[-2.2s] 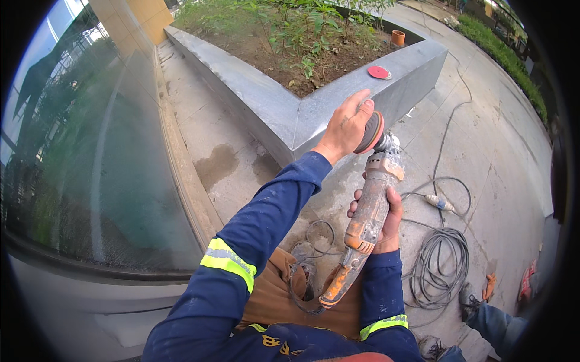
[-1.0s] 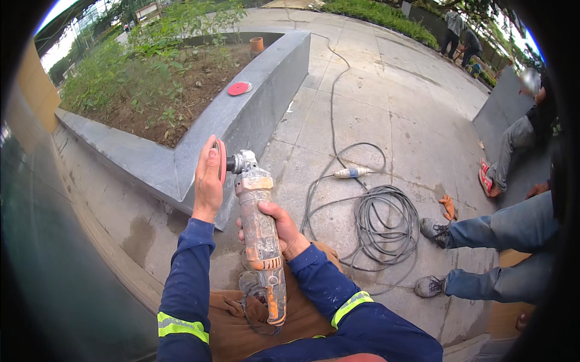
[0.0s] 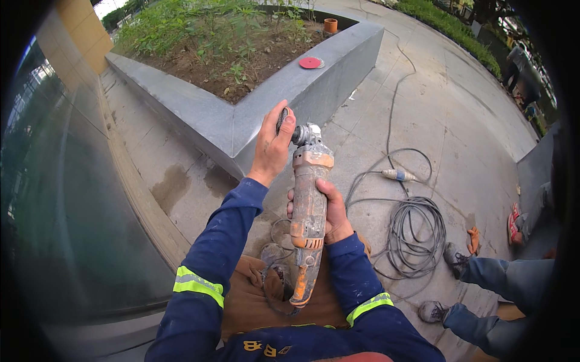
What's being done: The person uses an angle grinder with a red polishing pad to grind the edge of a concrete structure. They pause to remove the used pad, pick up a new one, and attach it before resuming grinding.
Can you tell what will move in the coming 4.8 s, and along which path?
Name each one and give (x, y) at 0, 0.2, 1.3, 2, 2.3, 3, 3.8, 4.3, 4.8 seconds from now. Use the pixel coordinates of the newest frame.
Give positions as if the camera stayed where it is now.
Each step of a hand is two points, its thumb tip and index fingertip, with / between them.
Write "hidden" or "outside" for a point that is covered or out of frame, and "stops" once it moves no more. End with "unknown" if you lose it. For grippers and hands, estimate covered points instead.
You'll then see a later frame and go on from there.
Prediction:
orange and gray angle grinder: (309, 206) (310, 208) (311, 211) (325, 212) (325, 214) (324, 219) (314, 220) (312, 219) (309, 219)
yellow-backed honeycomb polishing pad: (284, 125) (285, 128) (288, 129) (314, 129) (313, 133) (311, 140) (287, 139) (284, 142) (274, 143)
left hand: (288, 115)/(286, 105) (278, 114)/(283, 105) (281, 110)/(289, 109) (314, 116)/(309, 97) (316, 112)/(310, 98) (309, 110)/(307, 102) (291, 96)/(284, 102) (294, 97)/(286, 109) (292, 105)/(276, 115)
right hand: (321, 180)/(294, 179) (323, 180)/(295, 182) (328, 180)/(290, 174) (351, 187)/(291, 179) (352, 191)/(291, 181) (351, 196)/(289, 187) (336, 192)/(282, 185) (334, 193)/(282, 184) (328, 192)/(279, 187)

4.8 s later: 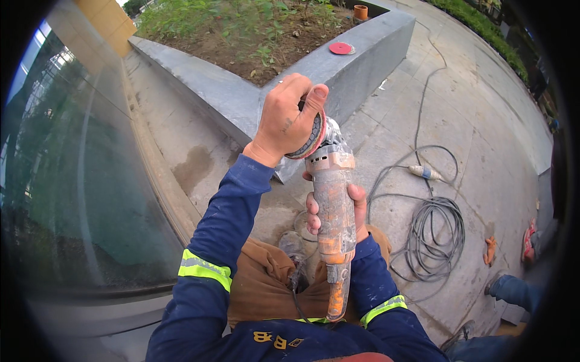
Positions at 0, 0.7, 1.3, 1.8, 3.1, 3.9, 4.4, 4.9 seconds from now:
orange and gray angle grinder: (334, 212) (298, 236) (381, 199) (384, 195) (388, 201) (380, 200) stops
yellow-backed honeycomb polishing pad: (304, 128) (208, 183) (239, 98) (321, 66) stops
red-backed honeycomb polishing pad: (341, 48) (341, 48) (341, 48) (341, 48) (324, 30) (299, 64) (270, 85) (263, 81)
left hand: (326, 87)/(308, 97) (159, 159)/(191, 179) (201, 57)/(213, 83) (305, 34)/(292, 40) (307, 27)/(308, 25) (233, 46)/(330, 39) (208, 65)/(314, 40) (198, 79)/(266, 21)
right hand: (357, 184)/(305, 175) (310, 228)/(281, 208) (411, 175)/(381, 166) (409, 174)/(380, 172) (410, 180)/(387, 176) (408, 176)/(379, 172) stops

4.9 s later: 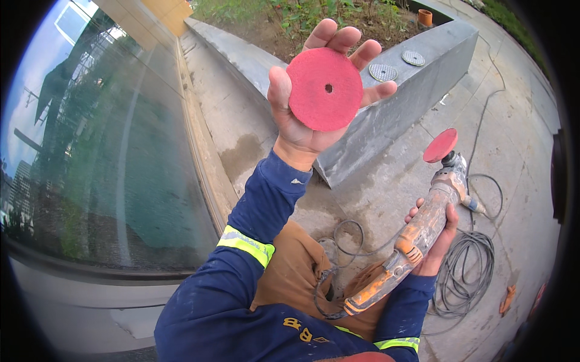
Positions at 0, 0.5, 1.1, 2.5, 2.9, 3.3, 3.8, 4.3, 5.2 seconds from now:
orange and gray angle grinder: (423, 230) (423, 232) (427, 227) (426, 229) (425, 229) (423, 230) (425, 233) (421, 232) (396, 232)
yellow-backed honeycomb polishing pad: (383, 72) (383, 72) hidden (409, 40) (402, 44) (386, 64) (383, 83) (300, 73) (321, 94)
red-backed honeycomb polishing pad: (325, 89) (300, 110) (386, 75) (379, 76) stops
left hand: (253, 76)/(330, 20) (235, 110)/(319, 31) (399, 67)/(380, 47) (396, 31)/(401, 28) (377, 36)/(385, 23) (355, 53)/(365, 38) (349, 64)/(361, 51) (282, 66)/(303, 55) (305, 92)/(311, 88)
right hand: (453, 205)/(431, 195) (452, 205)/(430, 196) (453, 208)/(428, 200) (457, 210)/(432, 200) (459, 214)/(432, 188) (456, 215)/(428, 186) (457, 216)/(429, 185) (454, 213)/(425, 186) (420, 212)/(390, 199)

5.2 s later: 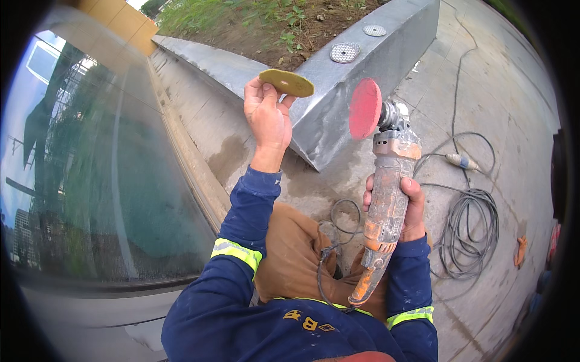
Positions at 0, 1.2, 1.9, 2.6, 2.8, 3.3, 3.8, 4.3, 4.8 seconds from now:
orange and gray angle grinder: (388, 205) (393, 207) (396, 206) (397, 207) (398, 204) (386, 200) (389, 195) (378, 198) (309, 203)
yellow-backed honeycomb polishing pad: (286, 82) (358, 95) (370, 104) (377, 105) (377, 107) (367, 102) (383, 104) (373, 101) (277, 110)
left hand: (269, 84)/(274, 79) (343, 113)/(352, 110) (354, 121)/(366, 117) (354, 124)/(374, 117) (351, 127)/(370, 114) (307, 26)/outside (333, 34)/(349, 10) (389, 73)/(398, 72) (276, 78)/(295, 74)
right hand: (408, 180)/(375, 173) (420, 176)/(376, 163) (422, 174)/(375, 167) (424, 173)/(378, 166) (422, 172)/(378, 164) (408, 163)/(375, 161) (411, 166)/(380, 160) (401, 158)/(371, 158) (321, 165)/(307, 156)

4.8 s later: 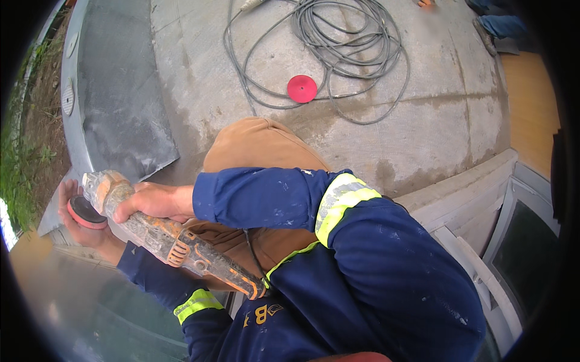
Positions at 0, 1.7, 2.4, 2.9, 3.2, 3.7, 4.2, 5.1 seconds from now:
orange and gray angle grinder: (159, 235) (159, 236) (183, 136) (202, 88) (204, 77) (174, 159) (182, 168) (176, 188)
yellow-backed honeycomb polishing pad: (83, 215) (53, 224) (57, 123) (71, 115) stops
red-backed honeycomb polishing pad: (302, 89) (302, 89) (302, 89) (301, 87) (278, 57) (64, 148) (64, 221) (72, 199)
left hand: (58, 212)/(62, 181) (52, 224)/(64, 228) (30, 131)/(35, 143) (294, 85)/(283, 73) (283, 70)/(282, 61) (97, 137)/(96, 141) (78, 177)/(80, 164) (93, 161)/(85, 135)
right hand: (121, 217)/(118, 216) (121, 221)/(117, 211) (166, 75)/(152, 98) (187, 61)/(178, 59) (199, 47)/(182, 59) (157, 104)/(144, 143) (155, 133)/(152, 155) (149, 166)/(152, 167)

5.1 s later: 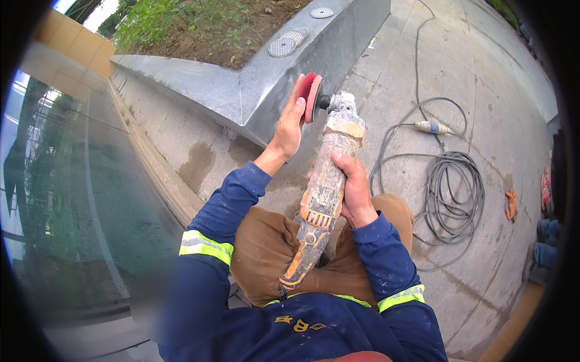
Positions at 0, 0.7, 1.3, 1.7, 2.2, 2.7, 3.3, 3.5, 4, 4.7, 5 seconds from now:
orange and gray angle grinder: (326, 181) (327, 184) (328, 183) (339, 175) (349, 175) (362, 176) (367, 169) (365, 171) (356, 176) (374, 184) (374, 185)
red-backed honeycomb polishing pad: (306, 95) (322, 99) (331, 101) (330, 96) (322, 83) (320, 81) (324, 75) (263, 75) (221, 92) (341, 83) (249, 86)
left hand: (299, 97)/(304, 76) (304, 100)/(309, 80) (308, 102)/(316, 81) (182, 40)/(192, 23) (313, 49)/(326, 44) (333, 37)/(337, 32) (297, 49)/(312, 29) (347, 136)/(329, 56) (339, 132)/(313, 53) (299, 128)/(288, 33) (333, 130)/(314, 44)
right hand: (338, 152)/(323, 153) (338, 152)/(325, 150) (340, 151)/(327, 150) (357, 143)/(331, 147) (371, 145)/(337, 145) (391, 147)/(355, 137) (392, 142)/(346, 134) (391, 143)/(338, 137) (380, 146)/(326, 145) (404, 159)/(343, 145) (404, 158)/(342, 150)

